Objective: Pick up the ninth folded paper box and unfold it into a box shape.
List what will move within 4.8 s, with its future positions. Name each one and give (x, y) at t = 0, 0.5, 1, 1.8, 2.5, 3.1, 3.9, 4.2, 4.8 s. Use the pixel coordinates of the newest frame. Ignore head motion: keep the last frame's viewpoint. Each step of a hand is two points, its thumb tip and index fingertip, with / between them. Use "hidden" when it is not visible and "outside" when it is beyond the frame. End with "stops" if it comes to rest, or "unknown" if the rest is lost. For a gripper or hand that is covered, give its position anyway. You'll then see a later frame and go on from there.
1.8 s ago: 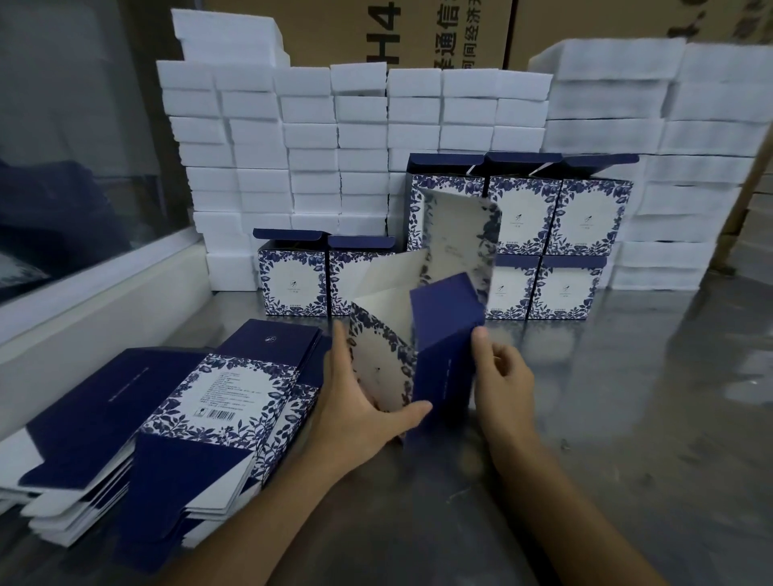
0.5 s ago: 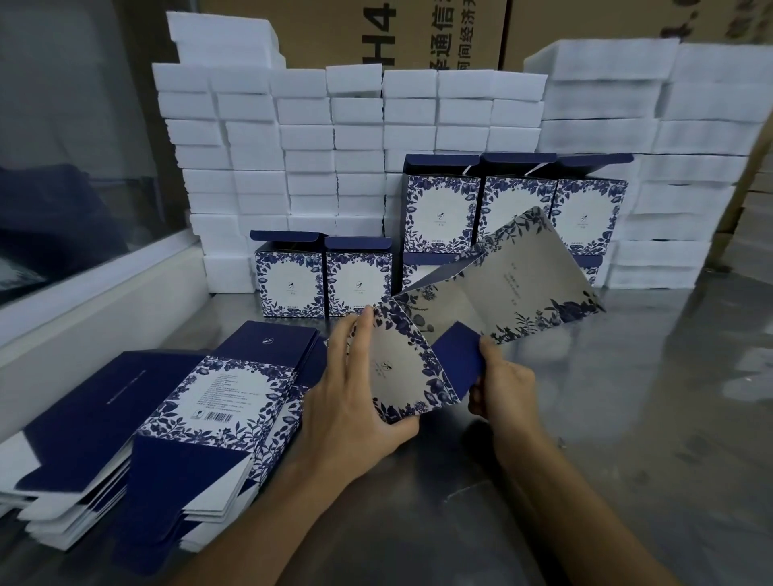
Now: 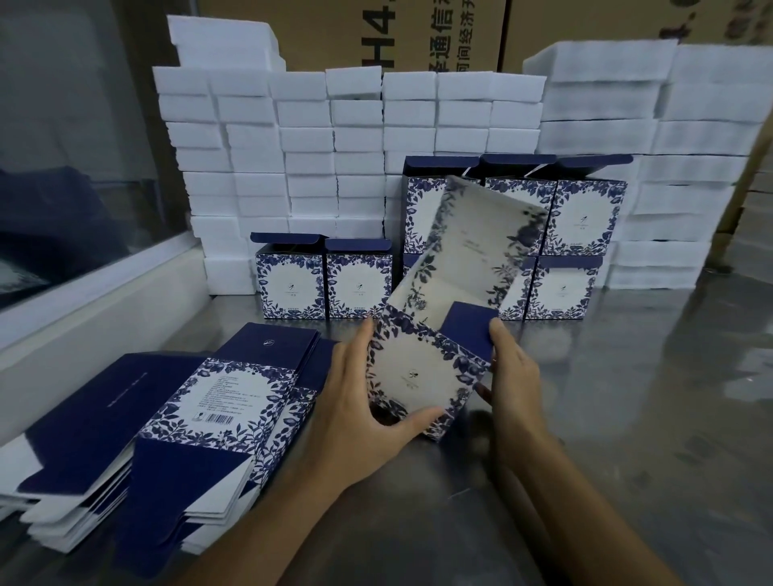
navy and white floral paper box: (429, 356) (407, 365) (405, 337) (397, 356) (406, 346) (394, 352) (408, 370) stops
left hand: (440, 411)/(375, 313) (336, 322)/(368, 325) (364, 361)/(356, 376) (333, 335)/(336, 366) (326, 328)/(345, 330) (326, 319)/(336, 315) (361, 333)/(354, 308) (376, 343)/(380, 321) (375, 340)/(378, 329)
right hand: (485, 319)/(458, 334) (450, 315)/(430, 302) (449, 323)/(451, 288) (448, 327)/(443, 308) (475, 324)/(477, 344) (447, 336)/(438, 338) (461, 321)/(464, 309) (432, 339)/(415, 324) (422, 342)/(421, 331)

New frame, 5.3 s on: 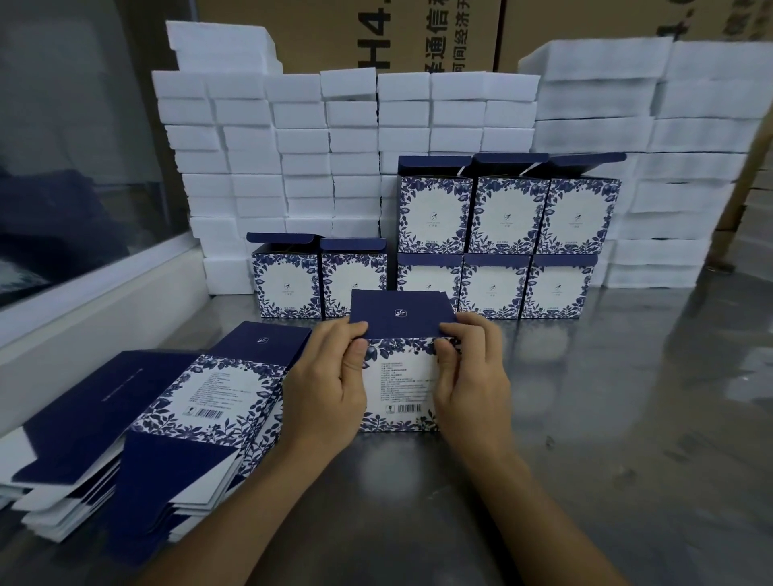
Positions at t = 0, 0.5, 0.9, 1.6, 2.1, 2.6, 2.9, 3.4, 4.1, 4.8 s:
navy and white floral paper box: (400, 366) (398, 376) (399, 362) (409, 365) (400, 367) (403, 366) (407, 365) (355, 353) (343, 200) (363, 212)
left hand: (358, 336)/(361, 326) (344, 341)/(353, 321) (379, 358)/(351, 302) (385, 360)/(377, 308) (377, 350)/(385, 324) (367, 342)/(377, 327) (367, 340)/(376, 326) (414, 373)/(330, 313) (384, 210)/(320, 173) (397, 333)/(386, 326)
right hand: (442, 336)/(445, 333) (447, 333)/(476, 285) (446, 324)/(434, 318) (397, 342)/(398, 328) (393, 337)/(387, 339) (416, 335)/(420, 326) (451, 335)/(451, 330) (421, 345)/(404, 325) (436, 364)/(436, 386) (437, 360)/(436, 381)

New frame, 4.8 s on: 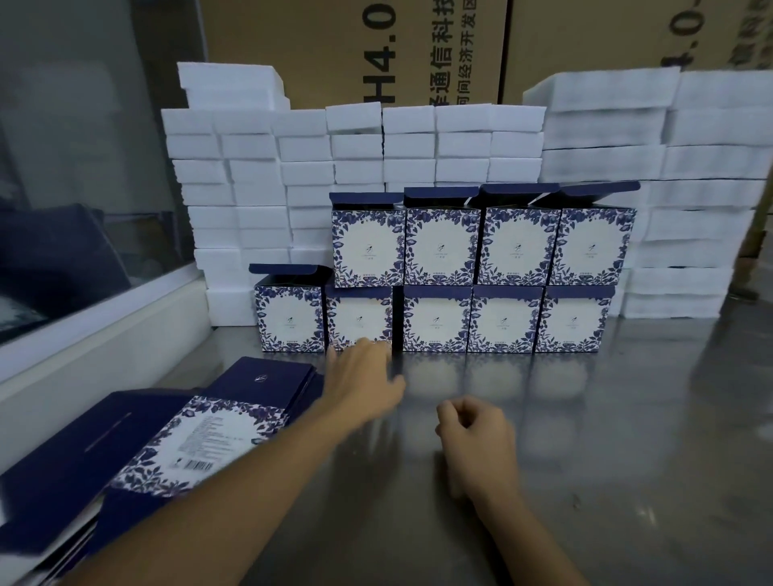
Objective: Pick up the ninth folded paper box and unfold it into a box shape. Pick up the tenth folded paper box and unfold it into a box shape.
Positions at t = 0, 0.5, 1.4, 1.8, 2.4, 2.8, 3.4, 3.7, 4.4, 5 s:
navy and white floral paper box: (151, 457) (151, 472) (156, 475) (152, 457) (345, 423) (380, 441) (394, 370) (358, 416) (378, 389) (370, 391)
left hand: (401, 373)/(390, 365) (309, 442)/(253, 388) (278, 430)/(247, 422) (250, 424)/(263, 384) (354, 419)/(346, 395) (319, 403)/(307, 369) (308, 357)/(355, 353) (380, 392)/(408, 386) (392, 447)/(339, 332) (307, 360)/(329, 385)
right hand: (445, 405)/(444, 429) (449, 406)/(444, 431) (456, 406)/(444, 419) (455, 406)/(443, 420) (451, 394)/(432, 411) (498, 391)/(494, 380) (486, 359)/(452, 342) (364, 416)/(370, 364) (431, 395)/(450, 353) (474, 364)/(475, 368)

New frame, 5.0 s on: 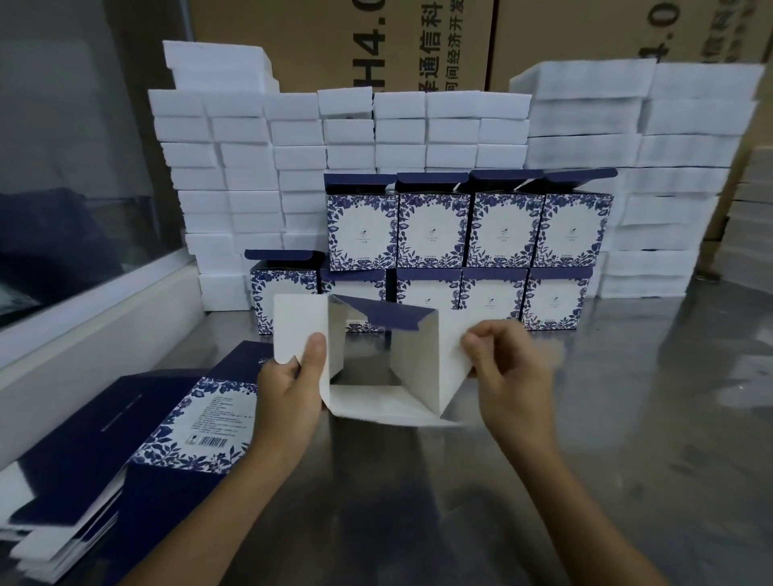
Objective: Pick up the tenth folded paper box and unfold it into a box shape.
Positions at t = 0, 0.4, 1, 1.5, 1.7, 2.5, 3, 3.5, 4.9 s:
navy and white floral paper box: (380, 356) (365, 337) (386, 333) (379, 328) (385, 333) (392, 344) (386, 346) (384, 359) (380, 363)
left hand: (315, 334)/(337, 357) (297, 330)/(320, 350) (350, 365)/(349, 401) (376, 383)/(383, 384) (376, 381)/(383, 394) (375, 395)/(371, 432) (345, 346)/(334, 303) (361, 344)/(357, 354) (367, 348)/(349, 363)
right hand: (469, 336)/(471, 338) (410, 372)/(413, 369) (434, 350)/(463, 357) (397, 378)/(404, 422) (405, 367)/(416, 420) (465, 352)/(477, 384) (440, 358)/(433, 324) (412, 364)/(428, 338) (403, 372)/(426, 329)

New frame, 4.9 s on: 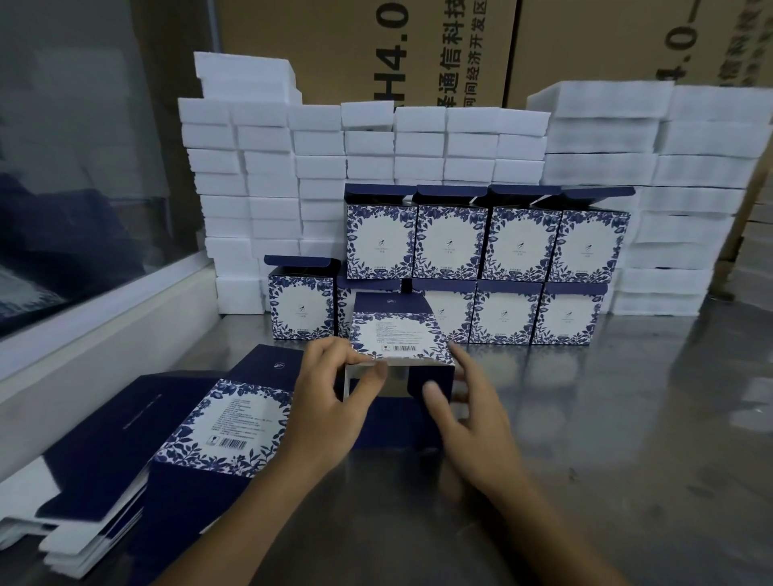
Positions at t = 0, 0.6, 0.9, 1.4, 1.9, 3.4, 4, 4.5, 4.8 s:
navy and white floral paper box: (400, 372) (418, 385) (416, 384) (419, 376) (419, 374) (423, 376) (417, 376) (404, 344) (398, 347)
left hand: (389, 358)/(369, 372) (385, 378)/(365, 396) (391, 389)/(355, 421) (386, 422)/(366, 433) (370, 377)/(375, 344) (389, 383)/(388, 356) (393, 396)/(367, 357) (370, 381)/(344, 349) (389, 387)/(359, 351)
right hand: (423, 382)/(446, 340) (470, 343)/(469, 382) (464, 350)/(456, 372) (467, 349)/(455, 364) (466, 367)/(454, 364) (450, 373)/(460, 360) (430, 385)/(459, 364) (456, 388)/(454, 370) (445, 376)/(444, 359)

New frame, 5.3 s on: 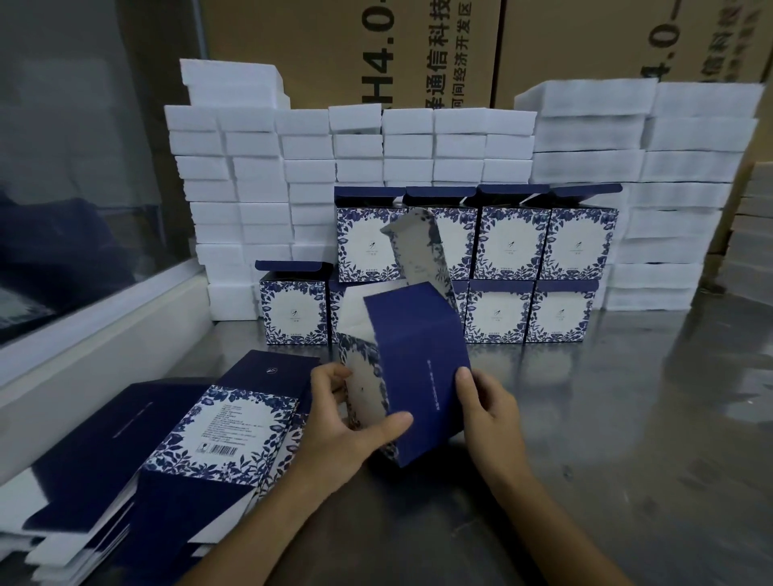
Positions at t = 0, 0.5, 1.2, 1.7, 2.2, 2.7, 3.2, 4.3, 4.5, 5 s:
navy and white floral paper box: (405, 362) (397, 361) (406, 373) (423, 382) (419, 390) (409, 377) (413, 381) (418, 383) (414, 381) (402, 387)
left hand: (407, 425)/(358, 370) (403, 434)/(351, 359) (407, 446)/(367, 364) (426, 449)/(375, 355) (412, 410)/(400, 350) (377, 389)/(356, 398) (373, 383)/(351, 403) (340, 363)/(373, 370) (348, 366)/(369, 372) (375, 380)/(340, 346)
right hand: (458, 370)/(440, 370) (428, 365)/(413, 405) (455, 382)/(464, 432) (488, 355)/(457, 392) (473, 343)/(465, 334) (448, 353)/(460, 341) (447, 359)/(461, 342) (469, 344)/(479, 352) (477, 350)/(469, 369) (465, 362)/(460, 352)

